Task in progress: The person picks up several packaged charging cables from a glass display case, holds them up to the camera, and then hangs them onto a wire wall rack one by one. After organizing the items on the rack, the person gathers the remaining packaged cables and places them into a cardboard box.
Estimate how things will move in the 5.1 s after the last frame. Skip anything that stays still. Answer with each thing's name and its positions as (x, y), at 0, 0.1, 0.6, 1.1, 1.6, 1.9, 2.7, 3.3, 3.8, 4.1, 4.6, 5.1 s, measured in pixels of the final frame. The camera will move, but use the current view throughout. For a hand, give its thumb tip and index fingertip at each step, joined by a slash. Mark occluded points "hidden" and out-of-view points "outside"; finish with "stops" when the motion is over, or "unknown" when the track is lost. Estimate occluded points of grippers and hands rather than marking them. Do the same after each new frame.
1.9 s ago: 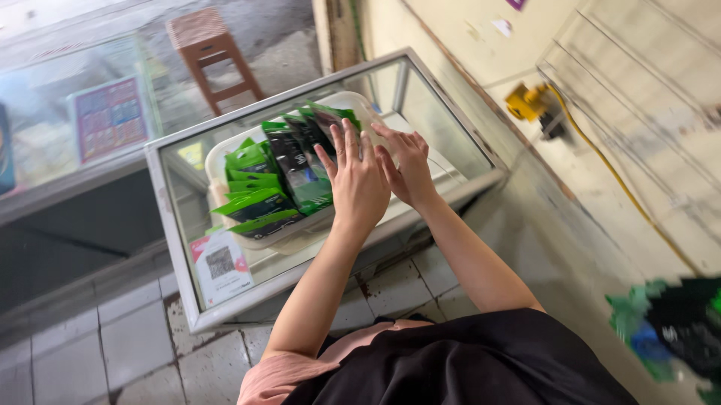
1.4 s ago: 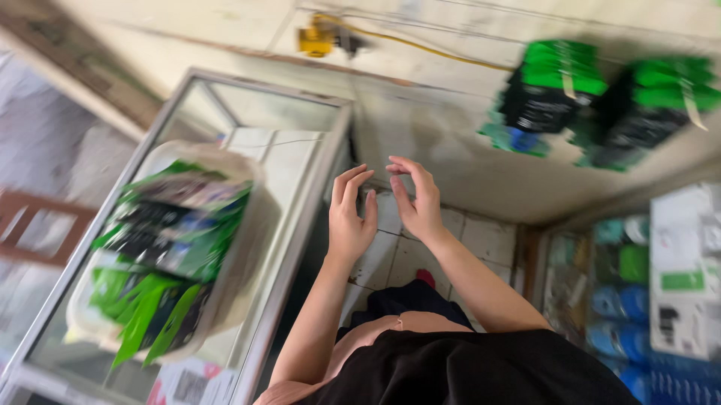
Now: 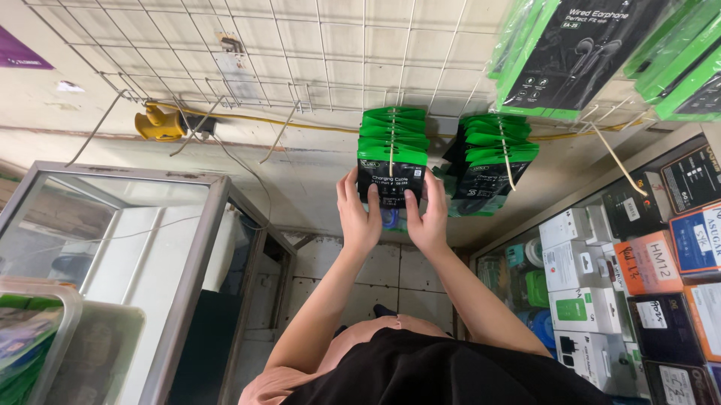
green and black charging cable packs: (391, 188) (392, 191) (386, 215) (289, 256) (89, 293) (23, 325) (18, 327) (49, 330) stops
left hand: (372, 188)/(356, 167) (374, 188)/(358, 168) (357, 211)/(349, 207) (254, 262)/(245, 265) (111, 332)/(2, 335) (57, 334)/outside (42, 335)/outside (66, 335)/(17, 336) (132, 296)/(112, 277) (214, 280)/(198, 257) (341, 236)/(336, 210) (404, 164)/(389, 140)
right hand: (408, 191)/(421, 166) (409, 192)/(421, 168) (412, 216)/(421, 194) (314, 266)/(320, 223) (141, 287)/(137, 249) (67, 301)/(51, 295) (42, 326)/(39, 314) (54, 323)/(43, 313) (153, 283)/(134, 258) (244, 261)/(239, 234) (380, 231)/(387, 208) (455, 173)/(470, 145)

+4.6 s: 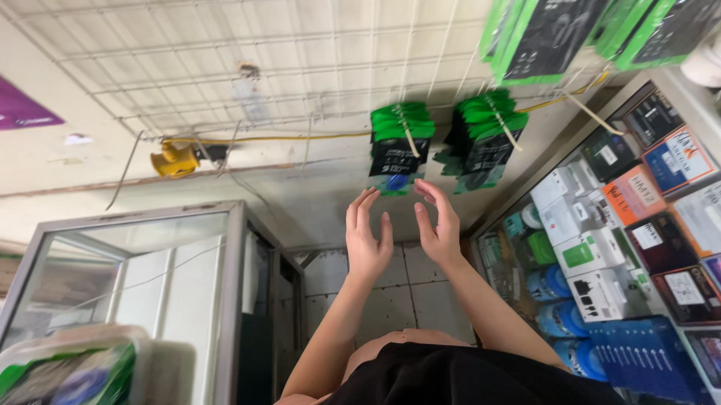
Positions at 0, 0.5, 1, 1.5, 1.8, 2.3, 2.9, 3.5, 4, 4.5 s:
green and black charging cable packs: (400, 155) (400, 155) (426, 160) (440, 178) (412, 201) (292, 262) (145, 348) (113, 344) (111, 332) (111, 332)
left hand: (384, 216)/(376, 192) (421, 142)/(405, 123) (420, 135)/(416, 138) (424, 152)/(419, 155) (388, 183)/(382, 185) (307, 297)/(247, 288) (179, 347)/(116, 365) (171, 318)/(114, 363) (207, 292)/(177, 287) (327, 247)/(310, 224)
right hand: (417, 204)/(420, 182) (467, 141)/(477, 113) (464, 129)/(474, 123) (451, 185)/(478, 143) (421, 225)/(435, 188) (314, 274)/(303, 237) (168, 332)/(152, 333) (151, 337)/(145, 331) (210, 284)/(194, 274) (352, 219)/(348, 202)

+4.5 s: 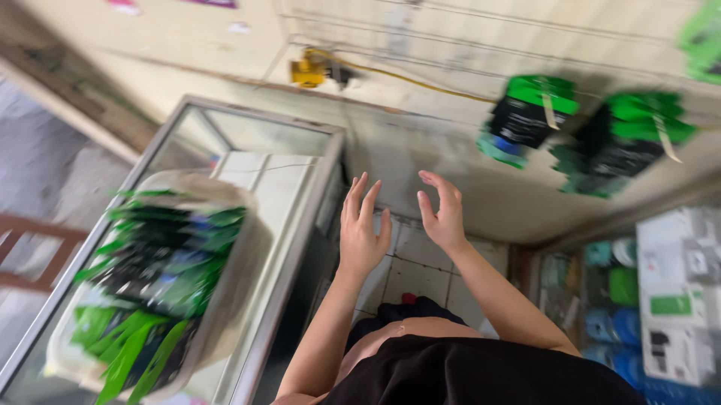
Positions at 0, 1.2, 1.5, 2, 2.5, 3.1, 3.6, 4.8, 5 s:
green and black charging cable packs: (520, 124) (563, 120) (564, 124) (564, 142) (547, 183) (317, 200) (239, 239) (240, 221) (240, 221)
left hand: (385, 211)/(377, 182) (553, 119)/(539, 93) (546, 120)/(536, 106) (547, 131)/(542, 108) (533, 185)/(509, 159) (338, 213)/(271, 210) (273, 244)/(215, 254) (293, 230)/(253, 225) (325, 214)/(306, 202)
right hand: (420, 193)/(423, 174) (592, 135)/(624, 109) (595, 130)/(628, 106) (587, 146)/(618, 122) (571, 188)/(600, 165) (352, 210)/(334, 188) (262, 235)/(248, 227) (268, 205)/(258, 208) (305, 187)/(289, 179)

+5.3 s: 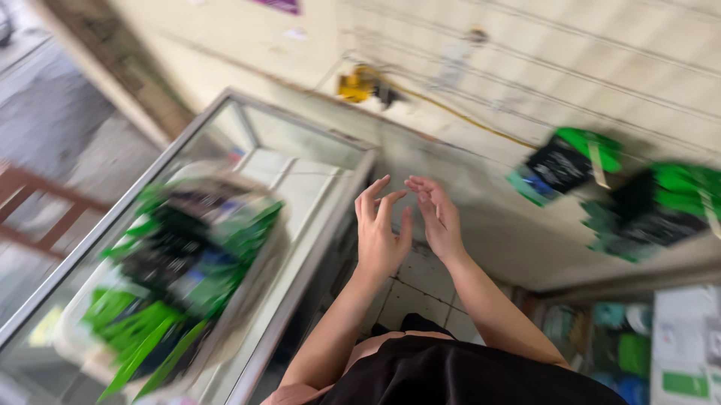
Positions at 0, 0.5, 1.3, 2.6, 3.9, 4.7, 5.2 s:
green and black charging cable packs: (561, 166) (561, 166) (612, 137) (453, 224) (245, 205) (248, 213) (246, 203)
left hand: (407, 211)/(404, 191) (551, 193)/(559, 170) (609, 132)/(599, 102) (457, 233)/(426, 226) (254, 214)/(209, 204) (261, 215)/(221, 207) (260, 196)/(255, 198)
right hand: (422, 194)/(413, 178) (584, 198)/(591, 189) (634, 142)/(653, 129) (475, 222)/(495, 186) (257, 194)/(237, 186) (261, 203)/(249, 195) (267, 179)/(257, 185)

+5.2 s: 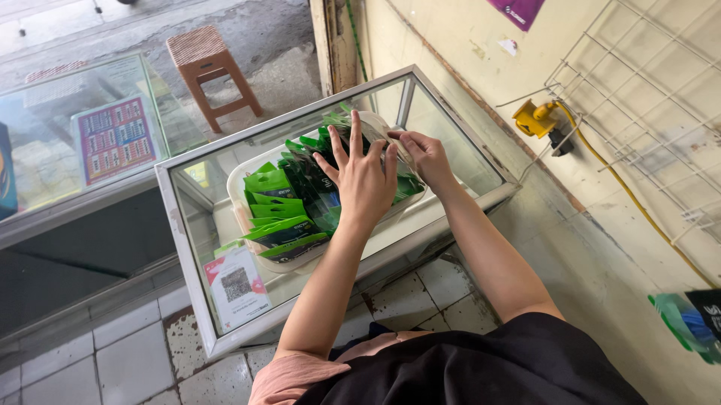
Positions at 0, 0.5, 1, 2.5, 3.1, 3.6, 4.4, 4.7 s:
green and black charging cable packs: (691, 323) (691, 323) (691, 323) outside outside (528, 318) (326, 208) (325, 209)
left hand: (392, 150)/(384, 148) (467, 191)/(471, 176) (626, 281)/(637, 278) outside (681, 344)/(664, 336) (478, 295)/(473, 269) (334, 232)/(306, 198) (335, 237)/(308, 210)
right hand: (403, 136)/(390, 136) (489, 178)/(482, 158) (676, 331)/(682, 317) outside (684, 402)/outside (496, 291)/(543, 241) (336, 222)/(339, 186) (348, 241)/(343, 215)

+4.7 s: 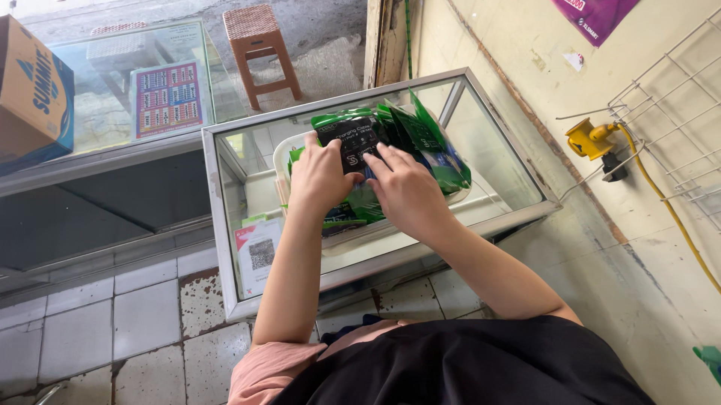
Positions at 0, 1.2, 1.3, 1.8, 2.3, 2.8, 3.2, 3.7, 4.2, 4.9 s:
green and black charging cable packs: (354, 144) hidden hidden hidden hidden (375, 152) (375, 152) hidden hidden hidden
green and black charging cable pack: outside outside outside outside outside outside (499, 215) (373, 139) (372, 125) hidden
left hand: (358, 182)/(335, 152) outside outside outside outside (697, 310)/(703, 303) (464, 246)/(444, 177) (368, 164)/(346, 129) (425, 185)/(415, 158) outside
right hand: (372, 182)/(370, 155) outside outside outside outside (689, 371)/outside (520, 234)/(518, 221) (386, 172)/(391, 144) (428, 184)/(436, 155) outside

